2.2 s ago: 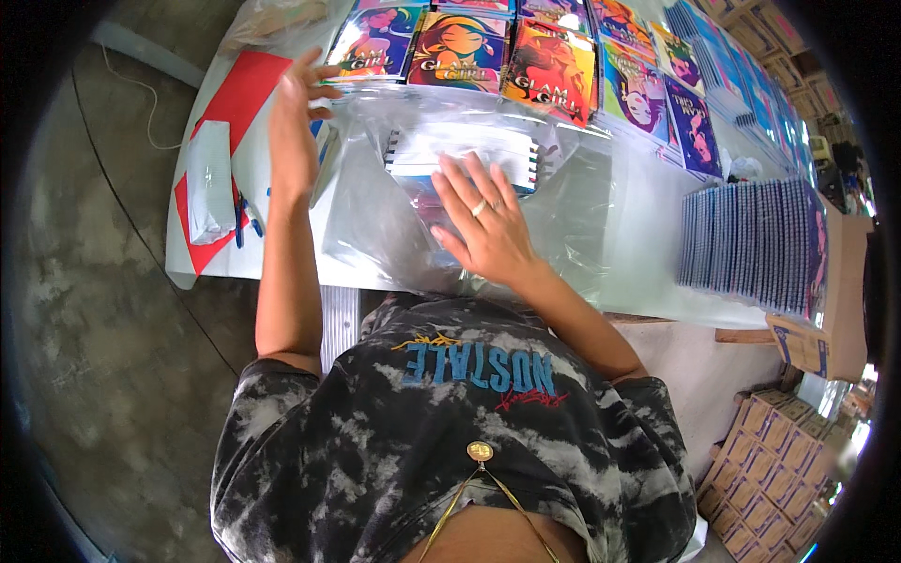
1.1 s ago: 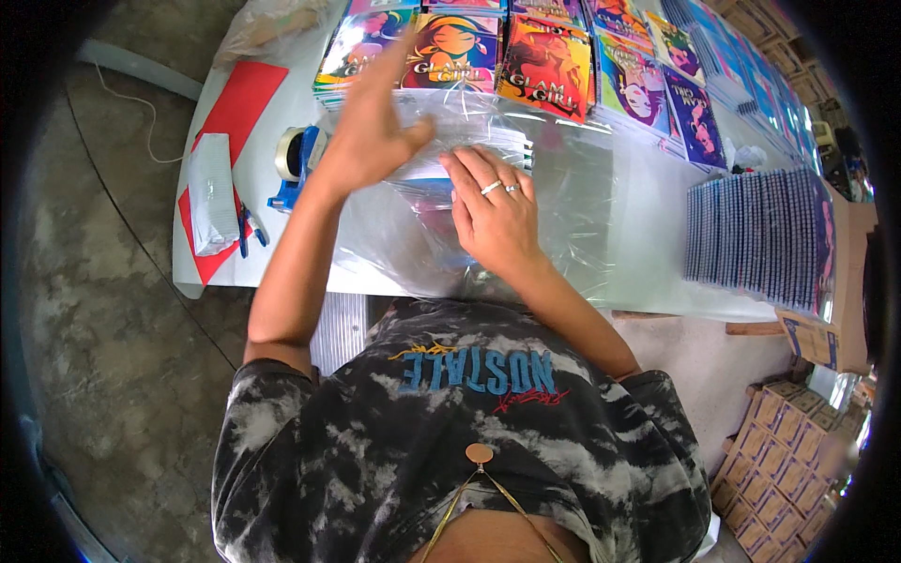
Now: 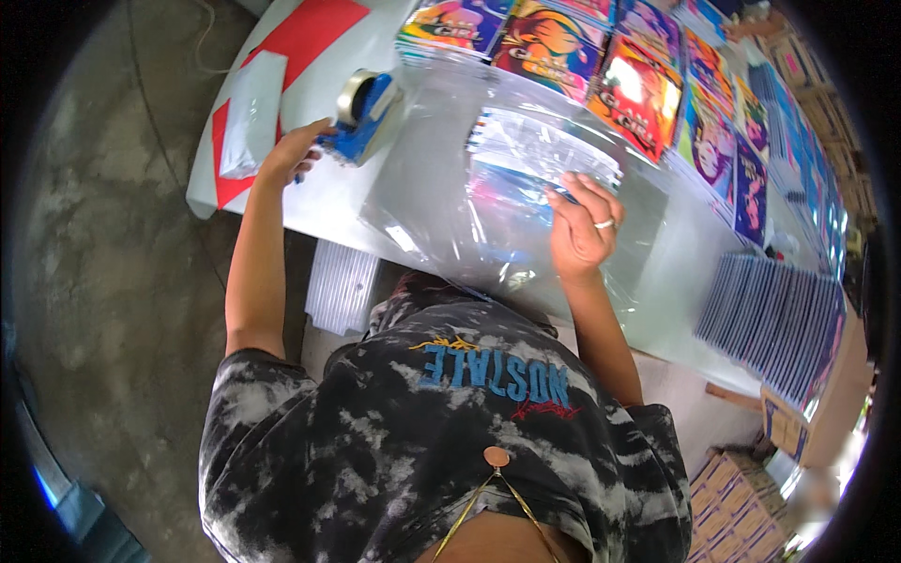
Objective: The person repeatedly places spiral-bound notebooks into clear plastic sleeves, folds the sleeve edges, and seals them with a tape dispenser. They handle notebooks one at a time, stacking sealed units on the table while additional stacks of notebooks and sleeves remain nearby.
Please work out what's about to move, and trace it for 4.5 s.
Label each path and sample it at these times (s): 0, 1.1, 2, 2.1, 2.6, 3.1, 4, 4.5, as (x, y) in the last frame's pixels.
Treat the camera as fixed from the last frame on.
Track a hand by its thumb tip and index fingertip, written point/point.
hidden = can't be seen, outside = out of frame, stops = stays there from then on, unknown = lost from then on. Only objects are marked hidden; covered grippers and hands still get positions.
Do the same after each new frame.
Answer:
plastic-wrapped notebook bundle: (539, 169) (528, 169) (531, 161) (531, 161) (533, 147) stops
left hand: (326, 122)/(334, 137) (518, 195)/(500, 221) (489, 87)/(501, 52) (442, 91)/(453, 34) (497, 168)/(497, 140) (491, 144)/(489, 70) (500, 197)/(509, 203) (342, 126)/(347, 134)
right hand: (548, 193)/(551, 196) (541, 208)/(543, 159) (565, 139)/(576, 120) (622, 131)/(655, 107) (567, 144)/(599, 129) (520, 188)/(523, 147) (533, 175)/(536, 174) (537, 172)/(542, 179)

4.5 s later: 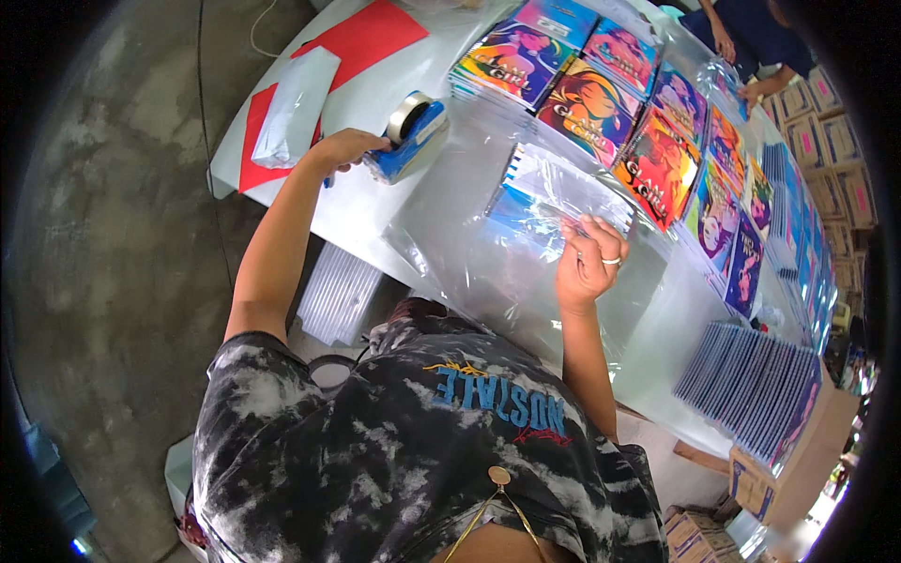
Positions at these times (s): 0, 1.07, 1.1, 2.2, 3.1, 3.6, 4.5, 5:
plastic-wrapped notebook bundle: (560, 201) (543, 199) (545, 198) (810, 421) stops
dark purple spiral notebook: (745, 267) (745, 267) (745, 267) (745, 267) (747, 247) (672, 410) (622, 259) (592, 266)
green notebook with purple-haired girl: (714, 215) (714, 215) (714, 215) (714, 215) (714, 215) (708, 198) (598, 192) (554, 229)
left hand: (383, 142)/(384, 151) (516, 220)/(498, 239) (506, 226)/(487, 239) (832, 350)/(831, 338) (760, 201)/(774, 215) (722, 235)/(716, 197) (553, 162)/(583, 151) (565, 153)/(596, 123)
right hand: (562, 225)/(566, 233) (554, 242)/(555, 196) (555, 241)/(558, 193) (775, 485)/(788, 491) (728, 365)/(748, 368) (655, 455)/(664, 450) (608, 285)/(612, 274) (633, 228)/(660, 212)

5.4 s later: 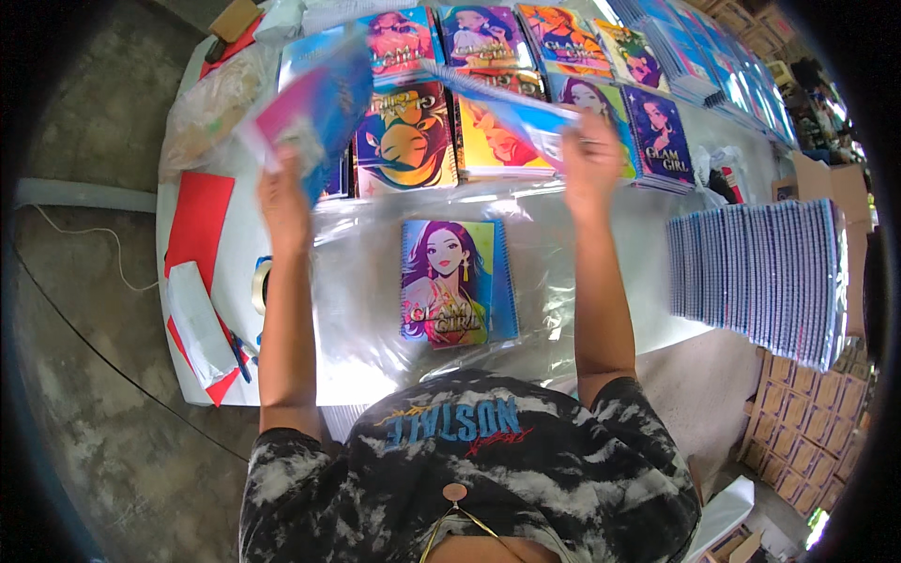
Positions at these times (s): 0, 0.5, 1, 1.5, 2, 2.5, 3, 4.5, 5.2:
red-orange spiral notebook: (507, 113) (505, 292) stops
notebook with yellow-headband girl: (313, 99) (439, 271) (446, 271) (443, 272) (487, 248) stops
multicolored notebook with indigo girl: (312, 144) (312, 144) (315, 142) (288, 150) (419, 275) (451, 284) (451, 284) hidden hidden
orange notebook with blue accents: (566, 39) (566, 39) (566, 39) (566, 39) (566, 39) (566, 39) (566, 39) (577, 43) (470, 269)
left hand: (299, 155)/(305, 156) (433, 340)/(434, 299) (339, 190)/(331, 170) (275, 165)/(250, 172) (458, 276)/(478, 258) (367, 79)/(361, 63) (345, 46)/(339, 44) (370, 54)/(357, 53) (396, 298)/(369, 292)
right hand: (551, 136)/(554, 118) (533, 229)/(535, 205) (523, 252)/(519, 238) (498, 259)/(492, 246) (616, 211)/(615, 195) unknown

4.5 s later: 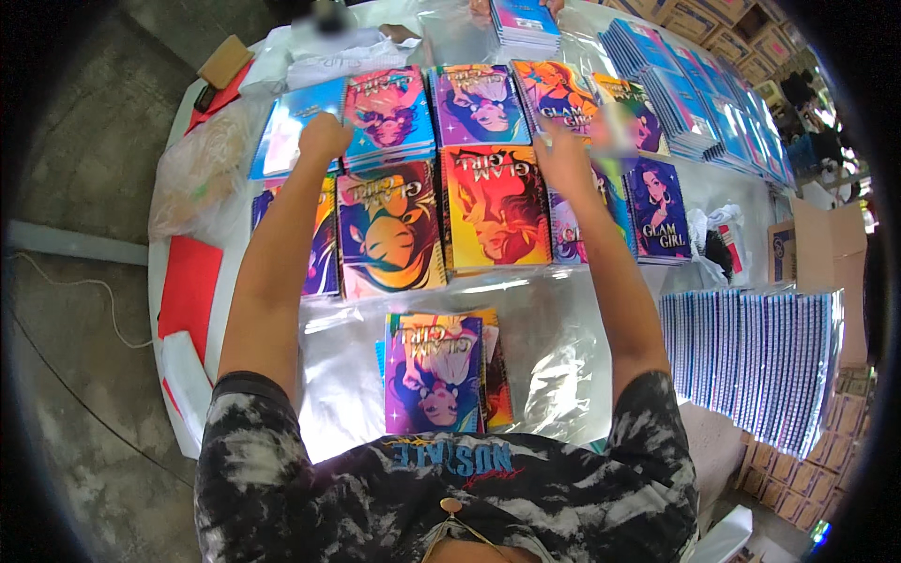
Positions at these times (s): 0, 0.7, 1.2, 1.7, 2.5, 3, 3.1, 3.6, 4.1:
red-orange spiral notebook: (497, 373) (497, 373) (497, 373) (497, 373) (483, 408) hidden hidden hidden hidden
orange notebook with blue accents: (559, 99) (453, 364) (432, 372) (435, 382) hidden hidden hidden hidden hidden
yellow notebook with blue-pink back: (631, 115) (631, 115) (633, 113) (619, 103) (429, 410) hidden hidden hidden hidden
notebook stack with blue-pink cover: hidden hidden hidden hidden (433, 403) (436, 456) (434, 470) (453, 402) (435, 374)
left hand: (342, 128)/(329, 125) (383, 392)/(357, 385) (455, 404)/(438, 367) (443, 383)/(427, 347) (407, 384)/(393, 359) (422, 477)/(374, 400) (410, 487)/(359, 399) (436, 415)/(425, 386) (410, 379)/(403, 379)
right hand: (537, 135)/(539, 118) (479, 292)/(457, 283) (628, 129)/(637, 112) (679, 154)/(670, 126) (457, 389)/(469, 358) (458, 471)/(495, 384) (474, 483)/(515, 392) (459, 417)/(474, 379) (456, 376)/(474, 372)

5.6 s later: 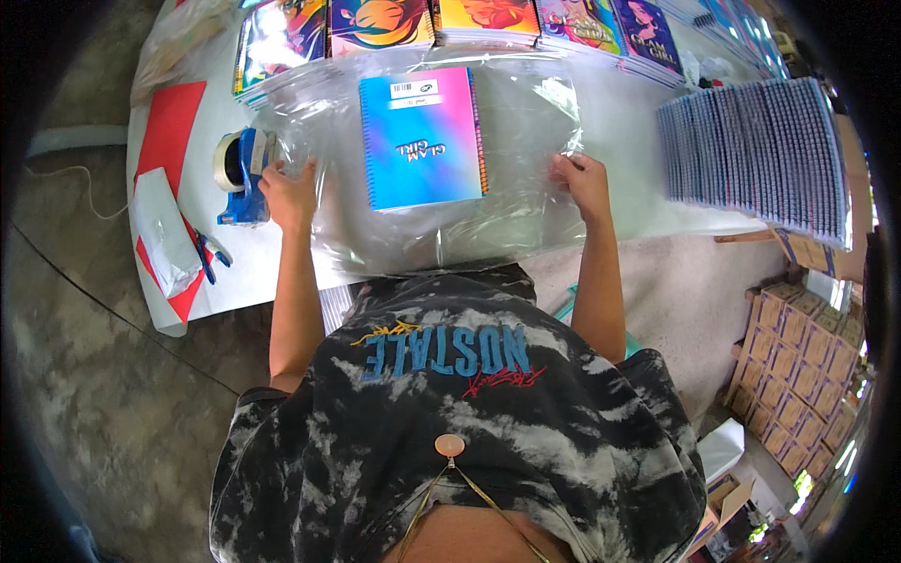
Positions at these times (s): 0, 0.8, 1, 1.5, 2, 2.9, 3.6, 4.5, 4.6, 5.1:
notebook stack with blue-pink cover: (422, 138) (422, 138) (422, 138) (422, 138) (422, 138) (433, 149) (432, 150) (434, 139) (439, 143) (446, 136)
clear plastic sheet: (429, 166) (430, 169) (432, 167) (433, 177) (434, 172) (443, 164) (468, 152) (446, 159) stops
left hand: (309, 160)/(285, 165) (316, 172)/(308, 174) (296, 153)/(293, 153) (345, 273)/(351, 278) (314, 162)/(320, 173) (423, 159)/(412, 108) (473, 64)/(454, 52) (465, 197)/(442, 150) (495, 281)/(496, 241) (236, 192)/(245, 195)
right hand: (556, 152)/(554, 160) (563, 156)/(581, 147) (560, 155)/(577, 142) (551, 244)/(563, 228) (558, 147)/(544, 147) (420, 154)/(429, 154) (415, 157)/(426, 159) (426, 151)/(434, 162) (426, 158)/(436, 165) (439, 152)/(421, 112)

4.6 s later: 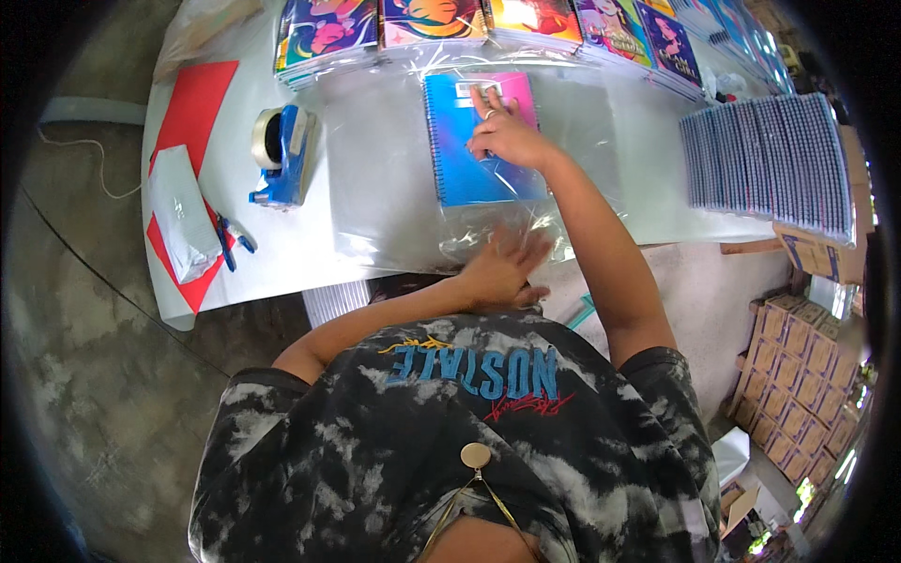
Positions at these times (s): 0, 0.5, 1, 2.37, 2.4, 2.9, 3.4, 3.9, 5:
notebook stack with blue-pink cover: (483, 139) (487, 134) (484, 137) (489, 115) (488, 113) (481, 103) (482, 105) (478, 100) (474, 99)
clear plastic sheet: (490, 162) (492, 159) (490, 161) (492, 136) (491, 134) (481, 114) (479, 106) (472, 95) (469, 92)
left hand: (537, 277)/(537, 238) (267, 174)/(274, 180) (229, 195)/(234, 194) (452, 153)/(386, 78) (451, 147)/(385, 82) (510, 130)/(490, 89) (486, 60)/(460, 31) (351, 152)/(331, 127) (447, 115)/(460, 142)
right hand: (472, 152)/(479, 160) (483, 148)/(466, 108) (481, 158)/(467, 95) (560, 91)/(582, 54) (553, 95)/(576, 55) (518, 92)/(545, 55) (502, 119)/(483, 89) (502, 118)/(496, 120) (500, 119)/(495, 118)

